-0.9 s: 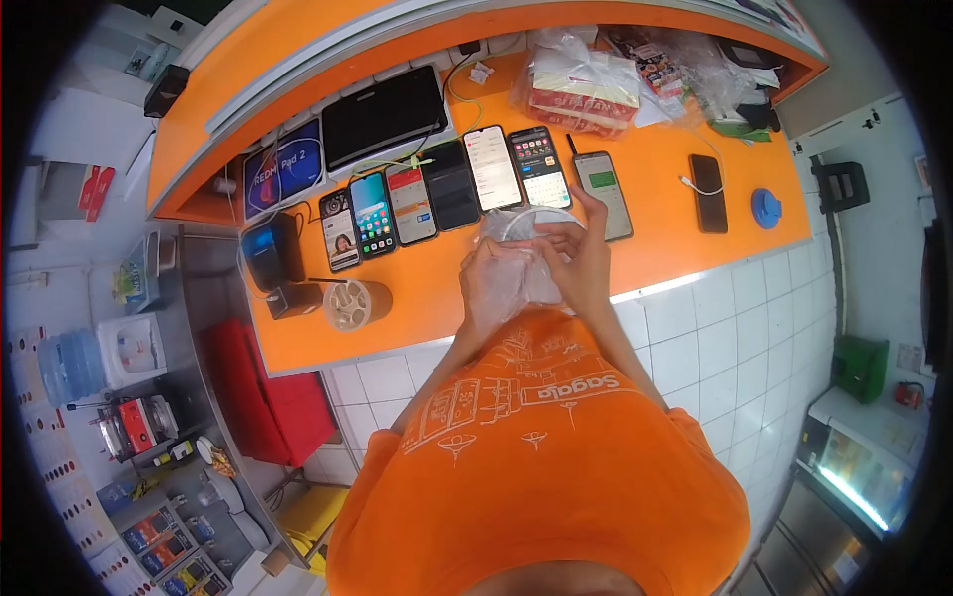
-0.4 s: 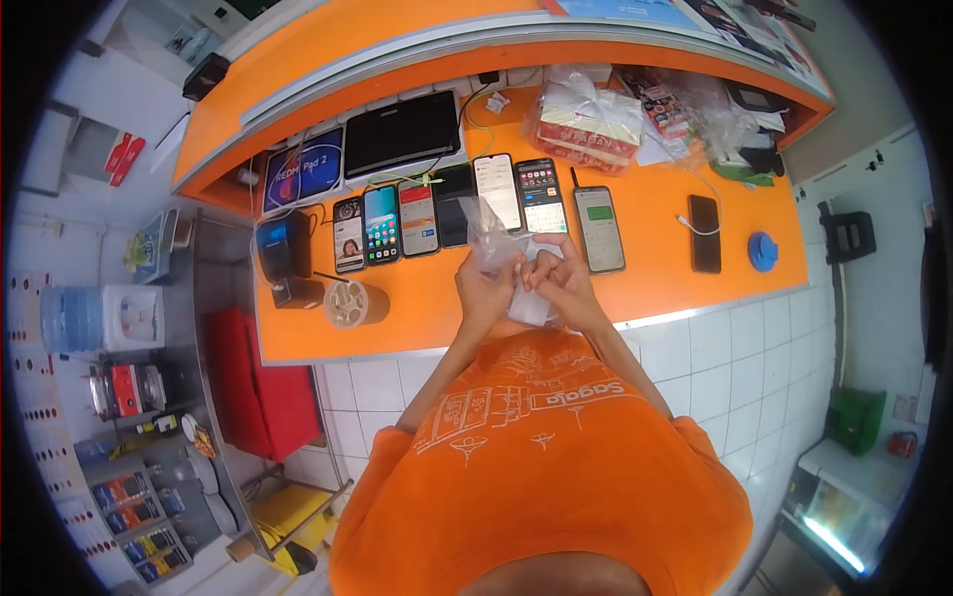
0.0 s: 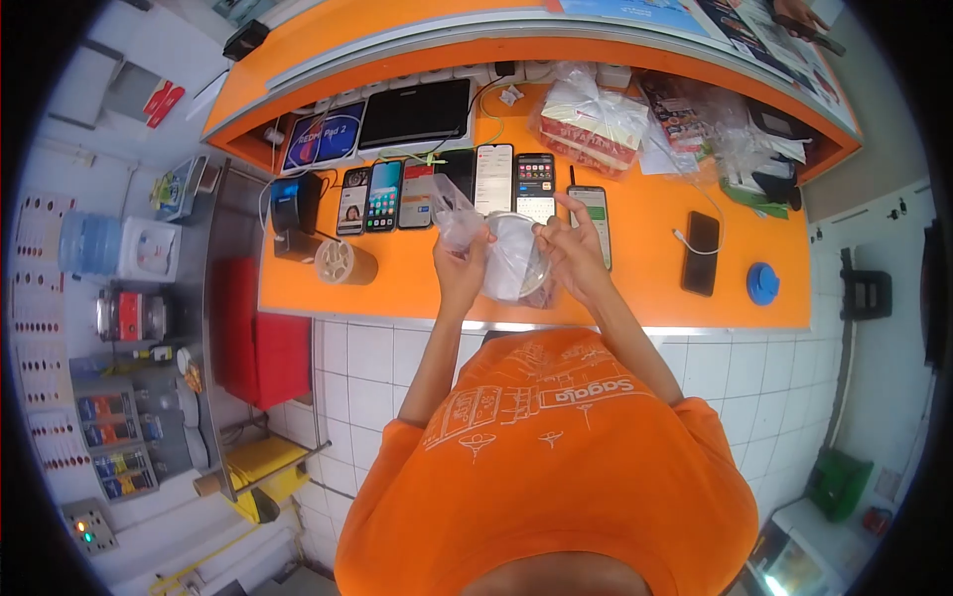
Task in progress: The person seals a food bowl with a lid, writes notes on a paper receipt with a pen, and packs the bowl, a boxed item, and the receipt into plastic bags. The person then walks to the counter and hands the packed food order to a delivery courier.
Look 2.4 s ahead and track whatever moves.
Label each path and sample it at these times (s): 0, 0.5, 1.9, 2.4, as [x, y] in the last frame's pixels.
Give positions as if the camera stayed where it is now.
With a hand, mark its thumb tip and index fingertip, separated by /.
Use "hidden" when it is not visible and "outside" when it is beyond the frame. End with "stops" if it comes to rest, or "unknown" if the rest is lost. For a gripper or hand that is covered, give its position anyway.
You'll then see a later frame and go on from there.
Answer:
clear plastic bag with lidded food bowl: [511, 256] [505, 267] outside outside
left hand: [487, 231]/[485, 227] [478, 233]/[477, 234] [733, 40]/outside [712, 11]/outside
right hand: [545, 231]/[552, 198] [496, 249]/[500, 235] unknown

